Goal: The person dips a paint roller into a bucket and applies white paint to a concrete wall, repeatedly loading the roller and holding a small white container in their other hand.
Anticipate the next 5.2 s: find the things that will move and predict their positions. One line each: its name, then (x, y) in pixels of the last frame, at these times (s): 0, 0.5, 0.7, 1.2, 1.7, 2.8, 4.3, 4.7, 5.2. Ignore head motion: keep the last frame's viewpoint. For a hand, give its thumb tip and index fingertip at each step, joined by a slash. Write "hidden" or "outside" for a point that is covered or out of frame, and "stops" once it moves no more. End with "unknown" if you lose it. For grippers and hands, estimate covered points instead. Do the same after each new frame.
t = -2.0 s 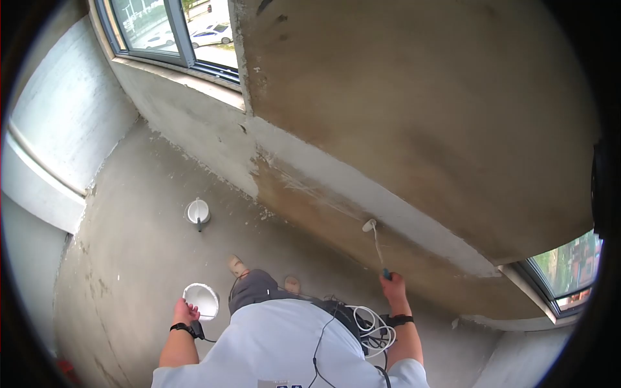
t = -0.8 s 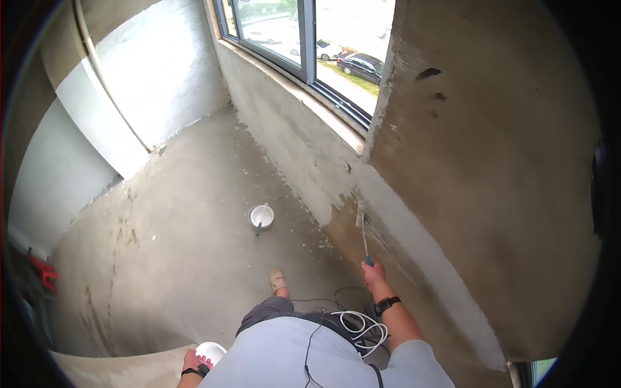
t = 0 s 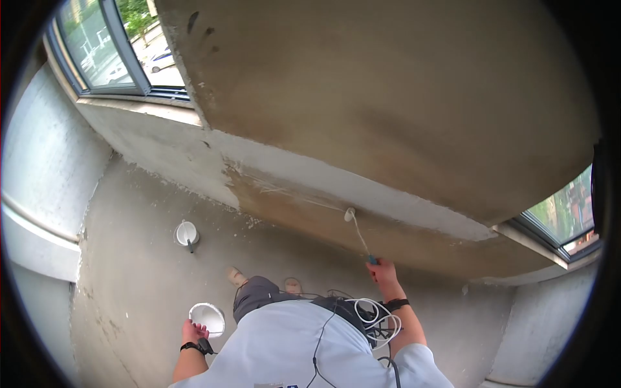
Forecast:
small paint roller with blue handle: (360, 236) (400, 245) (386, 241) (338, 221) (303, 211) (399, 245) (332, 207) (384, 228) (412, 233)
small white paint pail: (207, 320) (208, 304) (206, 311) (204, 348) (210, 359) (205, 307) (210, 353) (207, 326) (204, 296)
left hand: (192, 320)/(196, 324) (190, 303)/(195, 307) (187, 311)/(192, 315) (188, 345)/(193, 348) (194, 360)/(199, 362) (190, 305)/(194, 309) (192, 349)/(197, 351) (191, 321)/(195, 326) (187, 295)/(192, 298)
right hand: (371, 264)/(373, 267) (407, 274)/(408, 277) (396, 268)/(398, 272) (356, 248)/(359, 252) (322, 234)/(326, 240) (407, 274)/(408, 279) (357, 235)/(360, 238) (400, 262)/(400, 264) (424, 268)/(422, 268)

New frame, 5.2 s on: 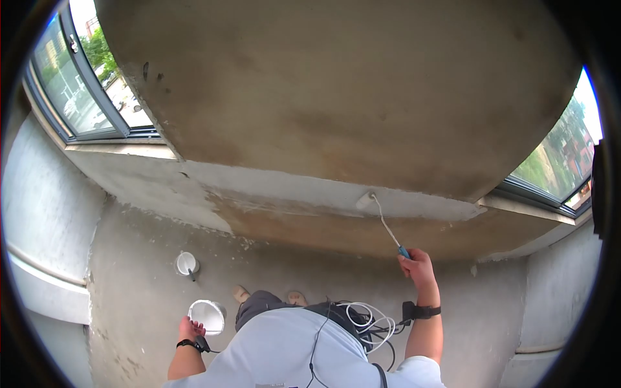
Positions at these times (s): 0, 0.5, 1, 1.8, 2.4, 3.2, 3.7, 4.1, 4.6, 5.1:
small paint roller with blue handle: (385, 224) (330, 205) (317, 203) (384, 231) (327, 213) (315, 214) (370, 234) (365, 233) (331, 222) (318, 217)
small white paint pail: (206, 317) (208, 348) (213, 360) (206, 329) (207, 350) (210, 360) (207, 335) (208, 328) (203, 342) (204, 344)
left hand: (190, 317)/(195, 320) (192, 343)/(197, 346) (197, 358)/(201, 361) (191, 327)/(197, 330) (192, 346)/(198, 350) (195, 358)/(199, 361) (191, 333)/(196, 336) (190, 326)/(196, 329) (187, 336)/(194, 340) (189, 344)/(192, 347)
right hand: (404, 257)/(403, 257) (357, 234)/(357, 235) (344, 232)/(344, 232) (398, 260)/(399, 260) (352, 240)/(354, 239) (339, 240)/(342, 238) (384, 261)/(385, 262) (379, 261)/(379, 263) (351, 250)/(351, 252) (340, 245)/(341, 248)

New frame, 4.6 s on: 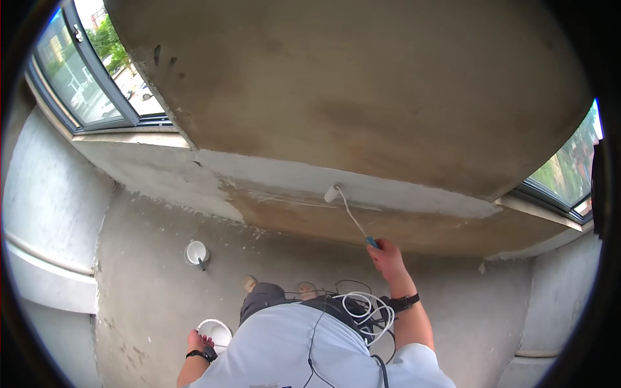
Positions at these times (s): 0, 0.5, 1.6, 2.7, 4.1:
small paint roller with blue handle: (352, 216) (340, 211) (371, 222) (392, 233) (373, 227)
small white paint pail: (213, 336) (215, 337) (219, 317) (219, 317) (223, 333)
left hand: (198, 330)/(204, 334) (200, 338)/(203, 341) (202, 315)/(207, 319) (202, 315)/(206, 319) (206, 331)/(210, 334)
right hand: (372, 246)/(372, 248) (361, 241)/(362, 243) (390, 253)/(389, 256) (401, 263)/(400, 264) (384, 257)/(384, 258)

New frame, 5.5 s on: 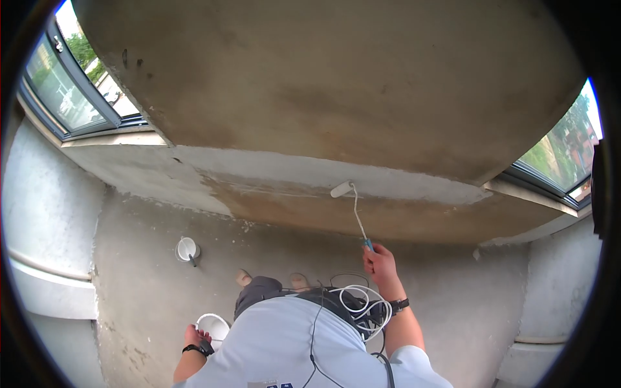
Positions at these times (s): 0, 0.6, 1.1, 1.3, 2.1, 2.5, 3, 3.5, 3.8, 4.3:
small paint roller with blue handle: (357, 216) (359, 219) (343, 211) (338, 207) (354, 215) (338, 205) (354, 220) (331, 212) (317, 209) (294, 210)
small white paint pail: (213, 330) (208, 313) (208, 333) (207, 330) (210, 319) (210, 329) (197, 305) (178, 282) (170, 292) (165, 291)
left hand: (195, 325)/(200, 329) (191, 315)/(196, 318) (194, 330)/(196, 332) (192, 327)/(195, 330) (194, 318)/(199, 321) (195, 326)/(199, 329) (183, 302)/(187, 306) (168, 281)/(172, 285) (160, 282)/(164, 288) (156, 288)/(162, 293)
right hand: (369, 249)/(368, 249) (366, 251)/(364, 252) (353, 246)/(351, 245) (351, 243)/(349, 243) (363, 248)/(360, 248) (354, 238)/(352, 238) (358, 252)/(356, 252) (333, 246)/(327, 247) (319, 246)/(311, 249) (298, 240)/(290, 246)

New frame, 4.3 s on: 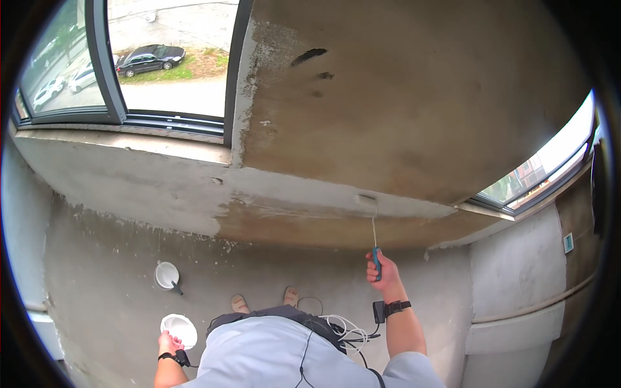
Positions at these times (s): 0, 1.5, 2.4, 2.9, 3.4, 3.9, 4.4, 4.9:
small paint roller with blue handle: (375, 231) (243, 213) (238, 219) (235, 215) (239, 214) (243, 215) (245, 216) (259, 220)
small white paint pail: (179, 332) (120, 281) (124, 313) (122, 316) (119, 302) (123, 311) (124, 316) (127, 309)
left hand: (168, 330)/(175, 334) (114, 278)/(118, 284) (111, 305)/(118, 309) (107, 308)/(112, 312) (107, 297)/(112, 302) (107, 303)/(114, 308) (110, 310)/(114, 314) (112, 302)/(117, 307)
right hand: (382, 251)/(373, 257) (250, 235)/(243, 240) (241, 225)/(238, 229) (241, 227)/(236, 234) (245, 230)/(239, 236) (246, 228)/(242, 234) (248, 227)/(244, 233) (261, 237)/(257, 243)

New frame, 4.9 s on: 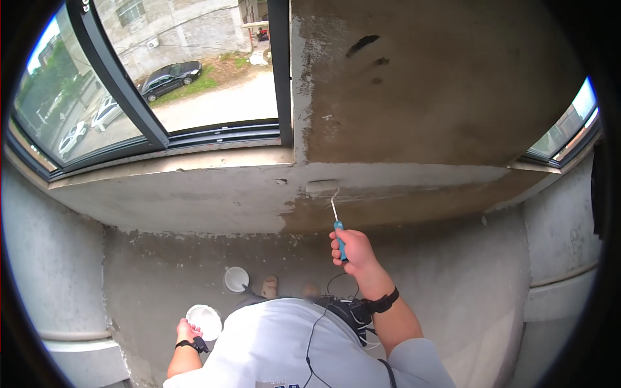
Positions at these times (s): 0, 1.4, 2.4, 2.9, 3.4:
small paint roller with blue handle: (336, 213) (319, 223) (306, 219) (309, 217) (315, 221)
right hand: (341, 230)/(337, 237) (325, 243)/(320, 249) (312, 230)/(308, 236) (315, 235)/(311, 241) (320, 242)/(316, 247)

